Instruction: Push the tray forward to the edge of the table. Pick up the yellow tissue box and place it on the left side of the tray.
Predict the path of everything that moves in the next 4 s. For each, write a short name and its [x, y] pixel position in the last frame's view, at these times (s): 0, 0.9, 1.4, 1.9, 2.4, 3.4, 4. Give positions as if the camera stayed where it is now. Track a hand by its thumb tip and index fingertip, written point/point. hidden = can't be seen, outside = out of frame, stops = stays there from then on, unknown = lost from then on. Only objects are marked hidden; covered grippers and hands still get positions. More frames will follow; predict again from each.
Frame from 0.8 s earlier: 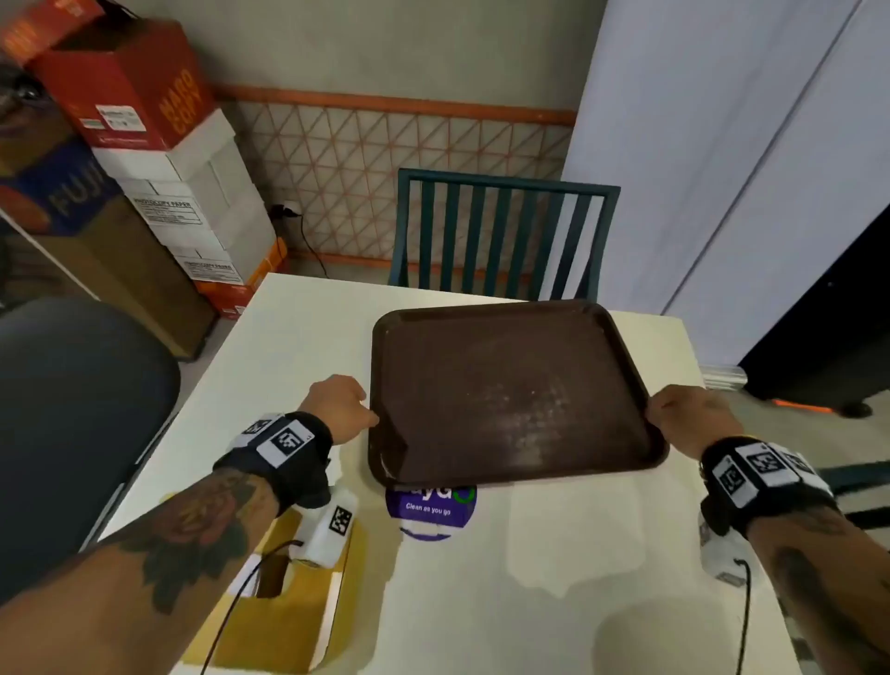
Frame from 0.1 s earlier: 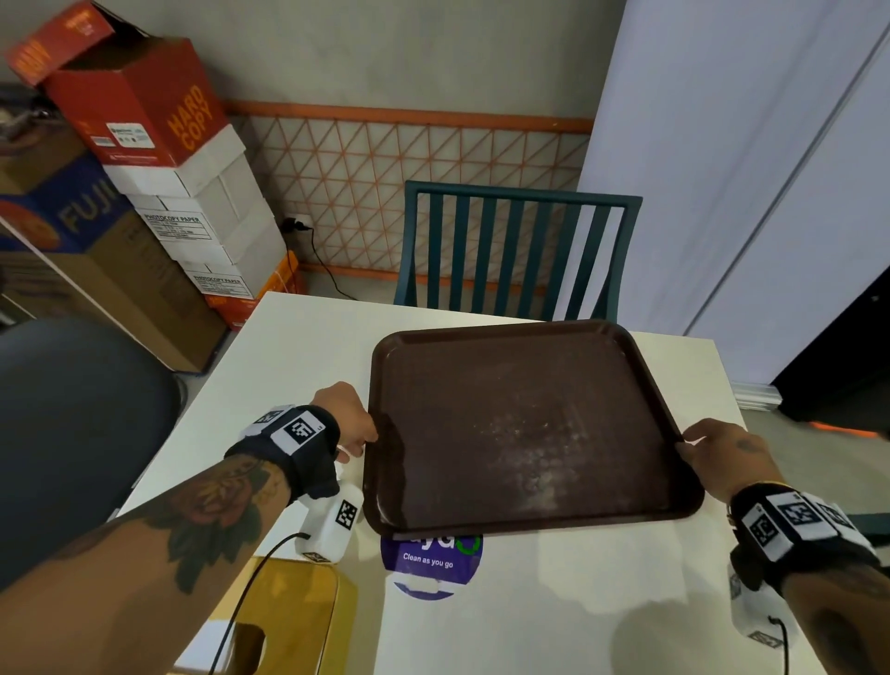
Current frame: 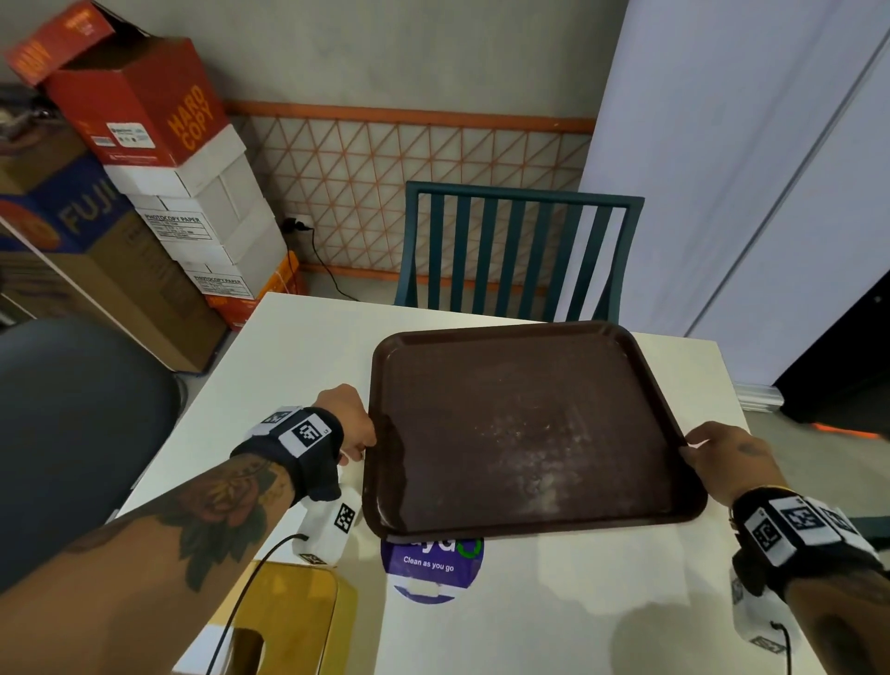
brown plastic tray: [527, 427] [512, 411] [512, 409] [508, 403] [506, 403] [518, 389] [518, 389]
yellow tissue box: [275, 626] [275, 626] [275, 626] [275, 626] [275, 626] [275, 626] [279, 591]
left hand: [377, 443]/[367, 441] [374, 396]/[366, 395] [370, 405]/[366, 398] [367, 408]/[371, 393] [367, 408]/[369, 392] [149, 573]/[177, 521] outside
right hand: [682, 453]/[684, 451] [664, 461]/[667, 460] [666, 457]/[664, 457] [672, 454]/[670, 455] [673, 454]/[670, 453] [324, 655]/[346, 607] outside

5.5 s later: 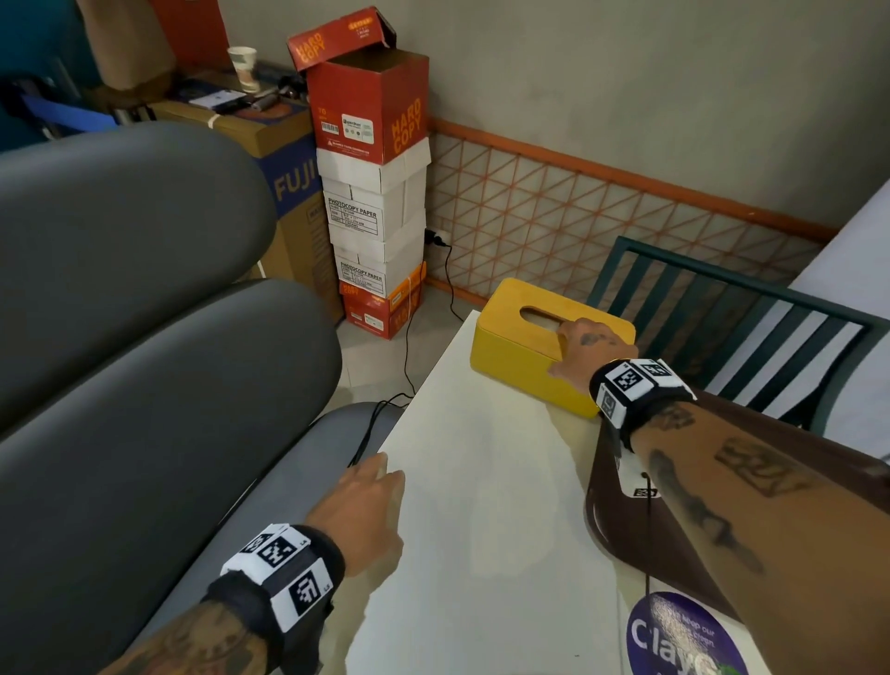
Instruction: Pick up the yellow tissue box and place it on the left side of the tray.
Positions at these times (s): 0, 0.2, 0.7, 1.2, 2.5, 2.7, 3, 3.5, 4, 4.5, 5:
yellow tissue box: [545, 344] [543, 346] [539, 343] [536, 342] [499, 331] [491, 329] [498, 329] stops
left hand: [397, 532]/[399, 484] [402, 531]/[403, 471] [398, 537]/[372, 466] [401, 536]/[369, 461] [438, 346]/[452, 314] [433, 345]/[444, 313] [459, 343]/[478, 311] [462, 343]/[478, 308] [458, 347]/[483, 316] [461, 347]/[496, 323] [462, 346]/[488, 325]
right hand: [551, 368]/[563, 340] [548, 369]/[558, 344] [550, 363]/[556, 340] [558, 360]/[553, 343] [572, 379]/[617, 364] [569, 375]/[608, 362] [563, 376]/[600, 363] [562, 377]/[591, 363] [551, 376]/[580, 358] stops

